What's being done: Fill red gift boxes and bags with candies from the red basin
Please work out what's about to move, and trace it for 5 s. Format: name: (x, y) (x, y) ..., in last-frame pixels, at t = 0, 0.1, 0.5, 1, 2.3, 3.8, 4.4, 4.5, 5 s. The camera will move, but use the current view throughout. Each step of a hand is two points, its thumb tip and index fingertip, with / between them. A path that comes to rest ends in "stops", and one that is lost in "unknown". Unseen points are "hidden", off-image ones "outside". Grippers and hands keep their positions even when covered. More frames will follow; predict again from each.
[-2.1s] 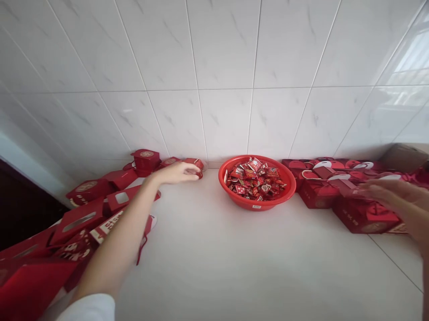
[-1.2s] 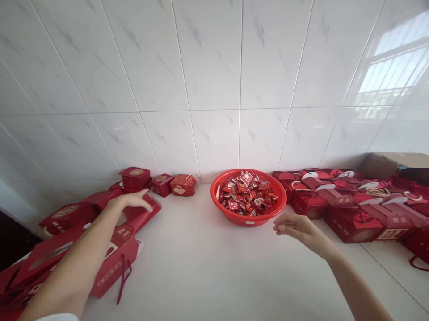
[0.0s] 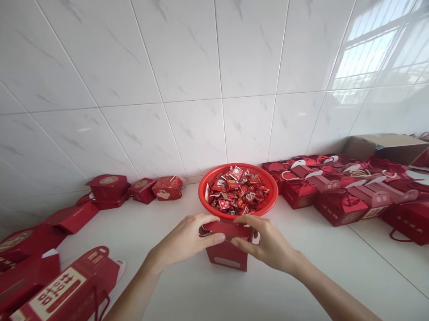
red gift bag with clear window: (227, 247) (227, 246) (226, 250) (236, 261) (241, 267) stops
left hand: (227, 234)/(228, 225) (226, 232)/(227, 228) (221, 218)/(200, 230) (228, 223)/(211, 237) (239, 216)/(242, 212) (235, 176)/(235, 179) (238, 181)/(235, 176) stops
right hand: (233, 239)/(232, 229) (233, 238)/(232, 230) (237, 221)/(249, 238) (246, 196)/(250, 203) (250, 200)/(247, 197) (240, 188)/(237, 186) (241, 187)/(243, 177) (242, 184)/(244, 178) (241, 187)/(243, 181)

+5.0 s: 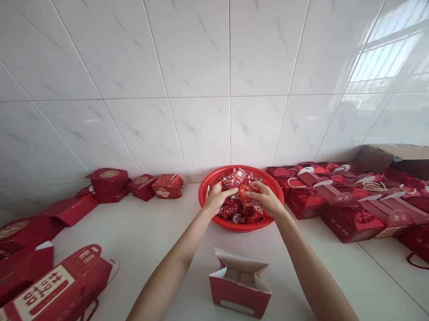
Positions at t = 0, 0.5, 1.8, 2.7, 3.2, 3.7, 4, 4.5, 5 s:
red gift bag with clear window: (240, 286) (240, 286) (240, 286) (240, 286) (240, 286) (233, 246) (237, 253) (235, 255) (234, 259)
left hand: (239, 188)/(236, 182) (241, 189)/(237, 184) (237, 200)/(245, 194) (236, 192)/(235, 189) (232, 239)/(231, 240) (229, 230)/(233, 224) (237, 241)/(237, 220) stops
right hand: (244, 192)/(247, 185) (243, 197)/(245, 185) (254, 183)/(259, 181) (253, 183)/(254, 179) (257, 190)/(257, 179) (265, 193)/(263, 182) (242, 210)/(242, 195) (234, 215)/(232, 210) (228, 213)/(225, 218)

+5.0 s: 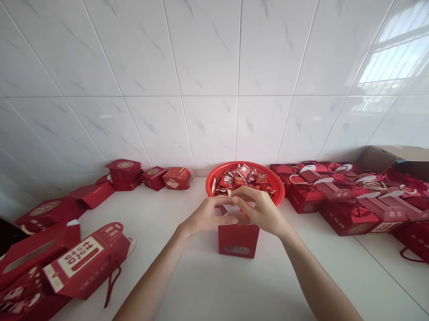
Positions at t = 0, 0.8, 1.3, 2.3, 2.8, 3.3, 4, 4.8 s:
red gift bag with clear window: (238, 235) (237, 227) (243, 231) outside stops
red gift box with cream label and cord handle: (88, 263) (88, 263) (88, 263) (88, 263) (88, 263) (94, 267) (224, 242) (225, 243)
left hand: (239, 220)/(242, 205) (226, 197)/(226, 182) (231, 200)/(229, 200) (239, 222)/(242, 221) (146, 195)/(146, 187) (122, 239)/(122, 227) (200, 219)/(219, 215) (224, 216)/(232, 219)
right hand: (234, 198)/(231, 202) (246, 200)/(242, 181) (247, 196)/(240, 197) unknown

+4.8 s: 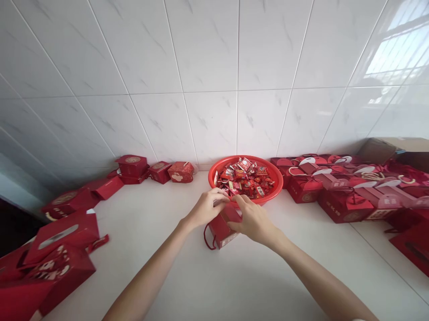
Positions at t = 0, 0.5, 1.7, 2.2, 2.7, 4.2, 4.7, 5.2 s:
red gift box with cream label and cord handle: (225, 225) (224, 238) (218, 224) (225, 223) stops
left hand: (224, 202)/(232, 205) (223, 208)/(228, 208) (212, 218)/(216, 203) (220, 189)/(222, 183) (235, 174)/(232, 166) unknown
right hand: (231, 222)/(232, 208) (243, 215)/(245, 217) (243, 194)/(244, 186) (247, 182)/(249, 176) (254, 173)/(259, 172) (261, 166)/(260, 166) (257, 168)/(255, 167) (261, 166)/(262, 165)

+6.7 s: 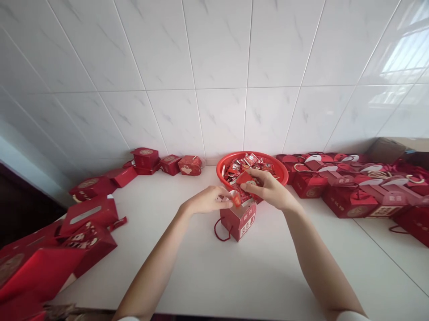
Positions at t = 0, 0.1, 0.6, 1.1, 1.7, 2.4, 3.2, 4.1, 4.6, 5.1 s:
red gift box with cream label and cord handle: (239, 218) (238, 219) (239, 224) (242, 219) (240, 217) (247, 222) (246, 219) (242, 223) stops
left hand: (234, 204)/(234, 202) (233, 208)/(234, 201) (229, 225)/(238, 197) (231, 224)/(241, 190) (236, 214)/(239, 190) (244, 206)/(245, 193) (244, 203)/(247, 195) (235, 206)/(245, 195) (238, 205)/(242, 202) (239, 204)/(245, 201)
right hand: (241, 184)/(247, 187) (237, 186)/(245, 189) (235, 191)/(236, 194) (253, 200)/(252, 196) (253, 212)/(247, 194) (257, 206)/(255, 193) (260, 213)/(257, 202) (253, 218)/(251, 203) (251, 221)/(248, 206) (253, 223)/(246, 224)

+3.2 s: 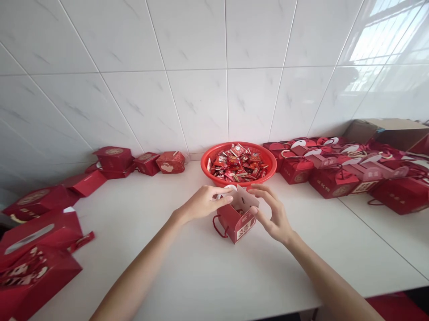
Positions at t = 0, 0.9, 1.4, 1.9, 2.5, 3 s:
red gift box with cream label and cord handle: (237, 217) (233, 220) stops
left hand: (233, 198)/(236, 189) (224, 202)/(234, 189) (227, 201)/(231, 196) (229, 199)/(235, 196) (226, 198)/(229, 186) (235, 212)/(235, 208)
right hand: (251, 207)/(247, 195) (244, 213)/(241, 197) (242, 217)/(238, 200) (245, 219)/(237, 221) (243, 228)/(231, 214) (243, 210)/(239, 198)

